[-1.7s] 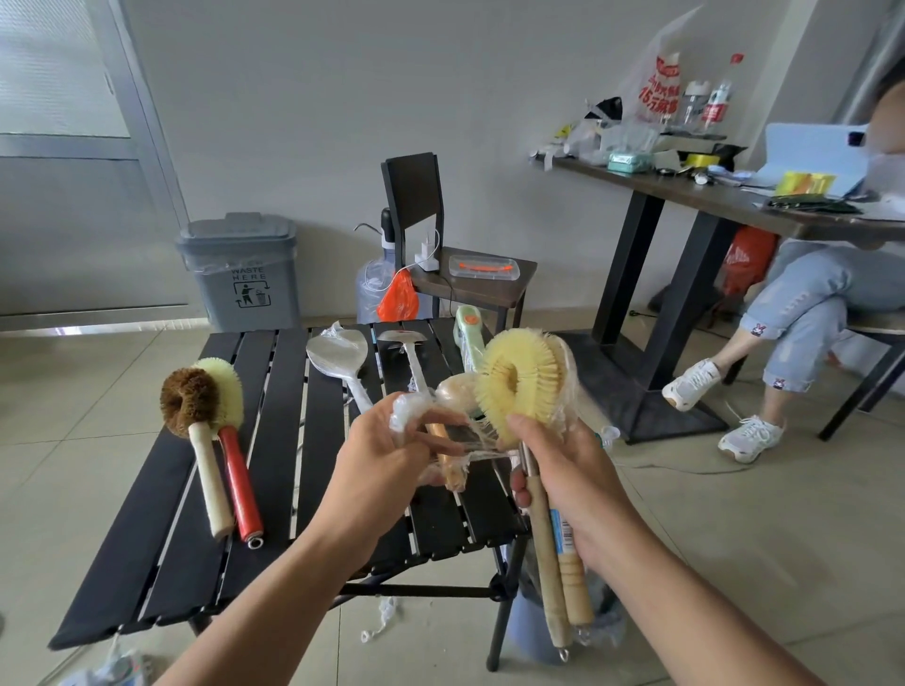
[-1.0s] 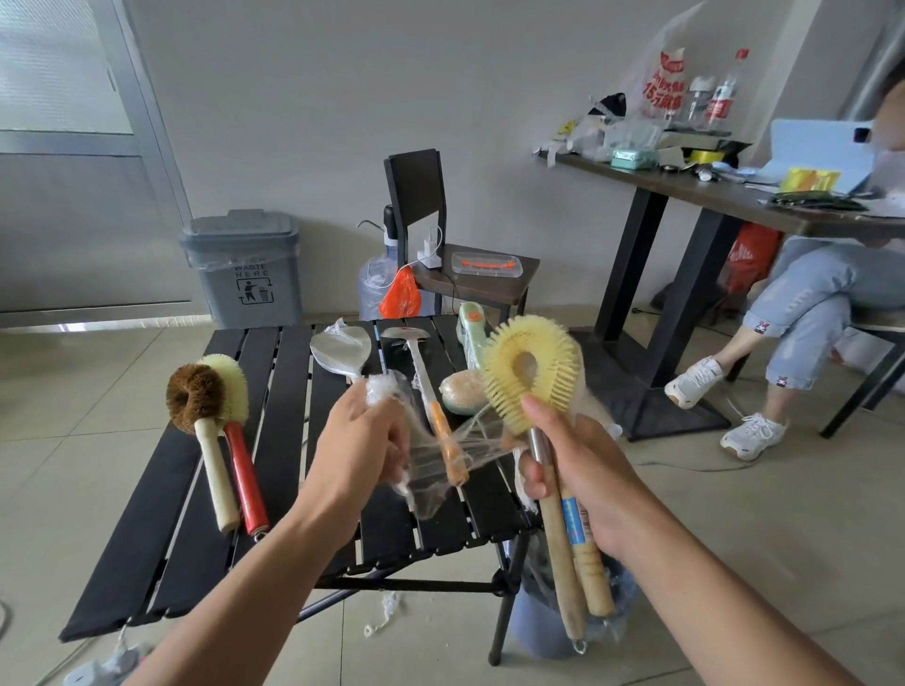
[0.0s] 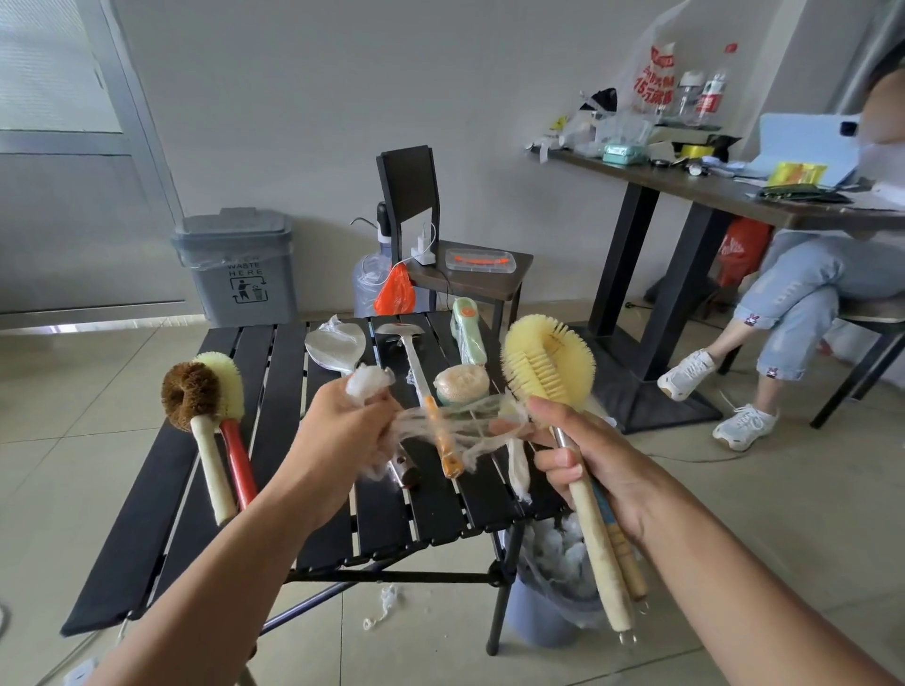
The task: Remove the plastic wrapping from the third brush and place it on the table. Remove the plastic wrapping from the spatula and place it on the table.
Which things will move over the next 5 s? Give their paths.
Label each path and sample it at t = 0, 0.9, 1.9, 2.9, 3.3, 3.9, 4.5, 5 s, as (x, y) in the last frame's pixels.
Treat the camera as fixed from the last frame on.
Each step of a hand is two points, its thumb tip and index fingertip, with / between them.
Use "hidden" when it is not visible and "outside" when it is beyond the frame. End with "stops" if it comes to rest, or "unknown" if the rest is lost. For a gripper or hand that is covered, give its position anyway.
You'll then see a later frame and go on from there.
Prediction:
pair of yellow brushes with wooden handles: (568, 447) (581, 442) (740, 468) (593, 411) (400, 401) (301, 424) stops
crumpled clear plastic wrap: (417, 417) (497, 413) hidden hidden hidden hidden hidden hidden
pair of metal spatulas with black and red handles: (351, 371) (351, 371) (351, 371) (351, 371) (351, 371) (351, 371) (351, 371) (361, 396)
clear plastic film on spatulas: (341, 356) (341, 356) (341, 356) (341, 356) (341, 356) (341, 356) (341, 356) (351, 377)
left hand: (391, 410)/(387, 418) (508, 415)/(500, 406) (635, 422)/(637, 397) (484, 380)/(492, 351) (305, 383)/(297, 347) (230, 382)/(212, 345) (258, 377)/(246, 348) (292, 377)/(278, 351)
right hand: (527, 418)/(507, 410) (540, 413)/(525, 407) (704, 441)/(713, 434) (553, 381)/(565, 385) (348, 370)/(373, 380) (263, 426)/(302, 369) (308, 400)/(323, 370) (360, 419)/(367, 390)

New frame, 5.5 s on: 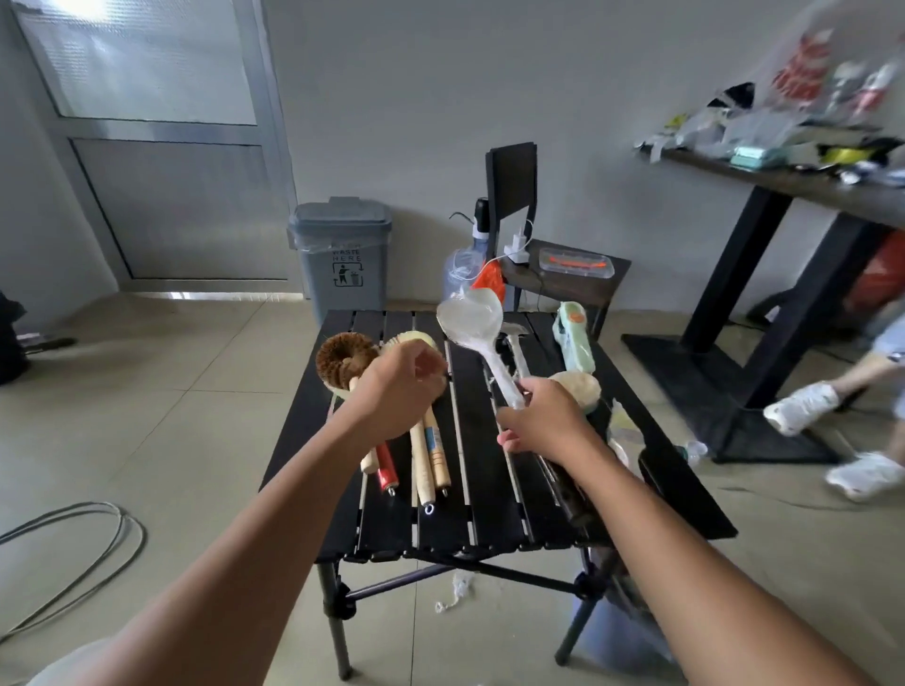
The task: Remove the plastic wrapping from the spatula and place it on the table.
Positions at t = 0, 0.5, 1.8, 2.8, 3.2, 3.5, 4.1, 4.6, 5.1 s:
pair of metal spatulas with black and red handles: (511, 393) (693, 412) (738, 580) (869, 509) (857, 488) (794, 464) (763, 469) (750, 476) (773, 502)
clear plastic film on spatulas: (498, 368) (670, 373) (707, 567) (829, 483) (822, 466) (768, 464) (736, 464) (727, 476) (765, 503)
left hand: (436, 376)/(442, 366) (640, 363)/(643, 369) (709, 505)/(732, 513) (742, 489)/(736, 504) (666, 412)/(665, 428) (809, 492)/(780, 515) (773, 487)/(762, 511) (696, 455)/(720, 488) (797, 553)/(756, 529)
right hand: (506, 416)/(504, 406) (687, 440)/(661, 416) (853, 661)/(780, 613) (875, 546)/(825, 521) (844, 473)/(818, 481) (819, 468)/(790, 487) (794, 469)/(767, 482) (772, 468)/(741, 484) (788, 475)/(750, 499)

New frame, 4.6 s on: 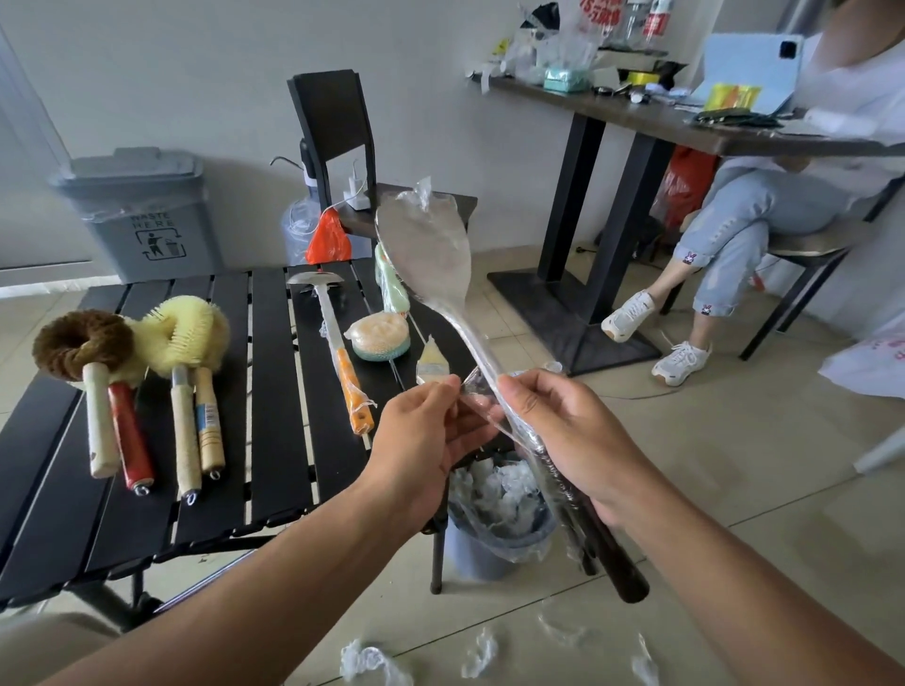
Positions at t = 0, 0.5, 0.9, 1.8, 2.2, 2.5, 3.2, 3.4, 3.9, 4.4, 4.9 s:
pair of metal spatulas with black and red handles: (498, 386) (519, 406) (538, 414) (534, 418) (537, 413) (554, 398) (516, 396) (504, 407) (521, 421) (531, 407) (534, 404)
clear plastic film on spatulas: (489, 390) (519, 409) (541, 423) (539, 434) (534, 420) (531, 404) (505, 368) (497, 370) (495, 413) (492, 404) (497, 397)
left hand: (458, 377)/(469, 405) (530, 449)/(502, 436) (504, 441)/(521, 453) (541, 497)/(542, 495) (541, 519)/(549, 509) (502, 480)/(505, 484) (497, 357)/(488, 401) (481, 355)/(467, 397) (473, 347)/(460, 385) (453, 338)/(438, 369) (427, 330)/(423, 364)
right hand: (502, 374)/(490, 396) (516, 378)/(500, 409) (519, 379)/(516, 412) (520, 371)/(513, 391) (523, 361)/(515, 403) (553, 340)/(529, 381) (527, 350)/(495, 353) (479, 376)/(473, 370) (478, 400)/(488, 393) (493, 393)/(500, 396) (509, 376)/(500, 389)

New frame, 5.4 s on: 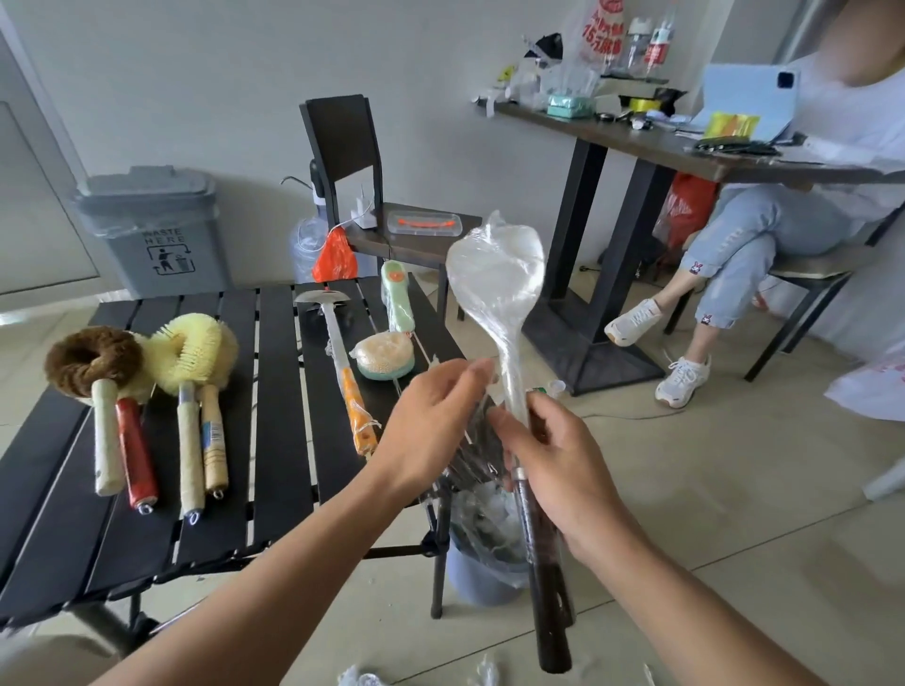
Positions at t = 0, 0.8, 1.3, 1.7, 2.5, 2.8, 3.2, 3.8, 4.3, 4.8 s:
pair of metal spatulas with black and red handles: (519, 427) (511, 432) (504, 418) (512, 416) (516, 415) (509, 427) (519, 445) (522, 448) (512, 419) (500, 416)
clear plastic film on spatulas: (488, 431) (484, 435) (479, 421) (488, 420) (484, 445) (486, 456) (474, 439) (456, 426) (485, 438) (468, 431)
left hand: (485, 364)/(498, 391) (466, 371)/(463, 406) (466, 377)/(470, 380) (454, 371)/(459, 378) (453, 371)/(457, 392) (478, 361)/(480, 407) (450, 351)/(441, 380) (408, 329)/(407, 351) (508, 374)/(497, 363) (459, 345)/(440, 381)
right hand: (494, 404)/(500, 428) (486, 410)/(488, 423) (496, 418)/(494, 422) (502, 413)/(499, 387) (501, 390)/(493, 378) (475, 398)/(482, 385) (492, 417)/(482, 402) (512, 407)/(492, 393) (493, 386)/(474, 373) (474, 403)/(477, 393)

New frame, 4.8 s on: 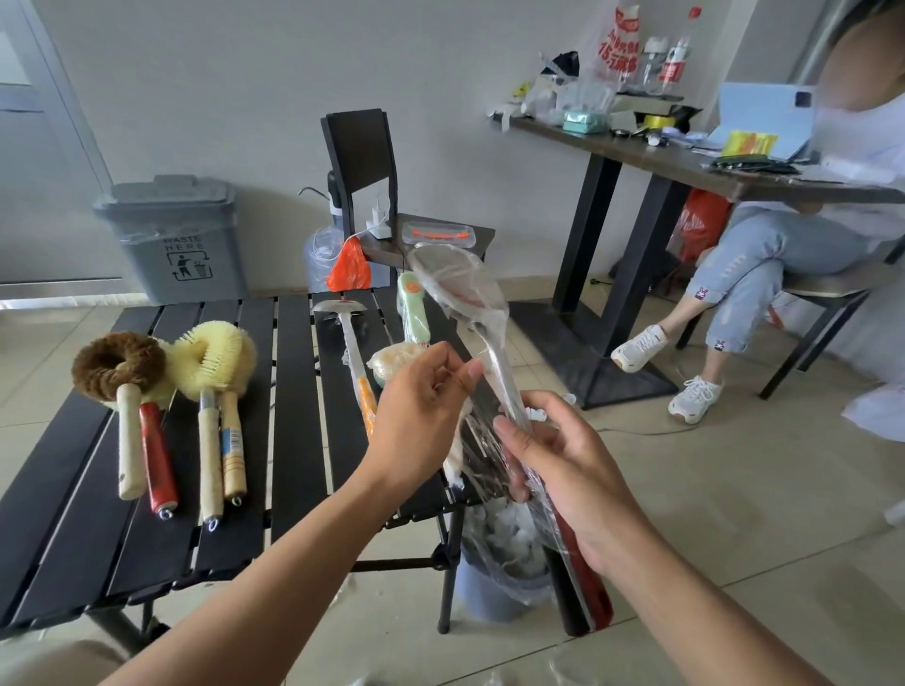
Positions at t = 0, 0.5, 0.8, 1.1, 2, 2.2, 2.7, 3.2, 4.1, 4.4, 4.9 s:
pair of metal spatulas with black and red handles: (520, 431) (516, 451) (516, 465) (510, 467) (496, 471) (497, 473) (546, 467) (566, 431) (525, 484) (526, 484) (529, 471)
clear plastic film on spatulas: (488, 446) (489, 451) (481, 458) (468, 446) (460, 444) (460, 440) (473, 438) (517, 415) (491, 447) (484, 440) (492, 433)
left hand: (479, 359)/(460, 394) (450, 368)/(474, 365) (489, 353)/(475, 361) (484, 367)/(466, 378) (427, 356)/(433, 363) (423, 353)/(432, 362) (422, 355)/(443, 347) (483, 405)/(499, 430) (492, 380)/(489, 393) (468, 353)/(462, 375) (469, 371)/(468, 405)
right hand: (495, 418)/(498, 407) (497, 428)/(489, 421) (491, 425)/(483, 427) (492, 435)/(476, 441) (482, 436)/(468, 448) (483, 442)/(471, 454) (525, 418)/(500, 428) (562, 392)/(535, 411) (515, 419)/(499, 441) (516, 422)/(503, 448) (513, 427)/(511, 440)

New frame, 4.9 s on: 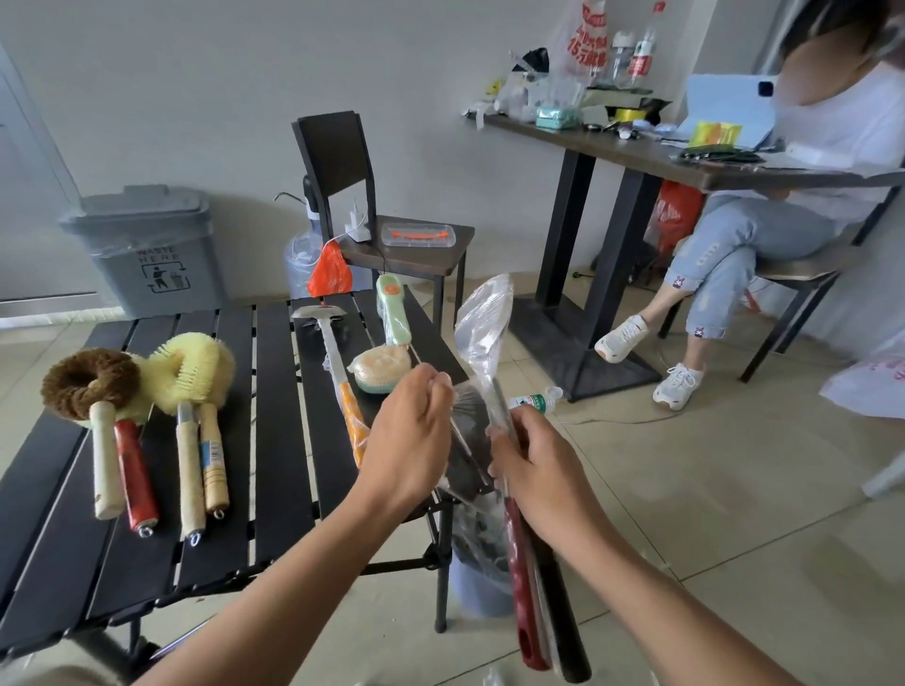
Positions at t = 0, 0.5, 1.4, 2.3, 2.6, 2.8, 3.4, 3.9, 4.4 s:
pair of metal spatulas with black and red handles: (511, 467) (482, 474) (500, 490) (497, 482) (498, 479) (493, 482) (511, 480) (501, 470) (479, 486)
clear plastic film on spatulas: (472, 431) (461, 432) (464, 438) (452, 443) (455, 443) (451, 444) (472, 450) (473, 456) (453, 452)
left hand: (446, 371)/(447, 405) (452, 368)/(444, 393) (448, 388)/(451, 393) (413, 387)/(428, 393) (451, 402)/(444, 401) (440, 386)/(430, 390) (419, 360)/(421, 363) (466, 372)/(479, 401) (394, 369)/(416, 404)
right hand: (493, 424)/(492, 437) (473, 413)/(458, 439) (475, 433)/(476, 446) (468, 456)/(477, 467) (470, 455)/(484, 465) (461, 455)/(479, 474) (481, 435)/(478, 456) (468, 419)/(456, 438) (474, 420)/(450, 478)

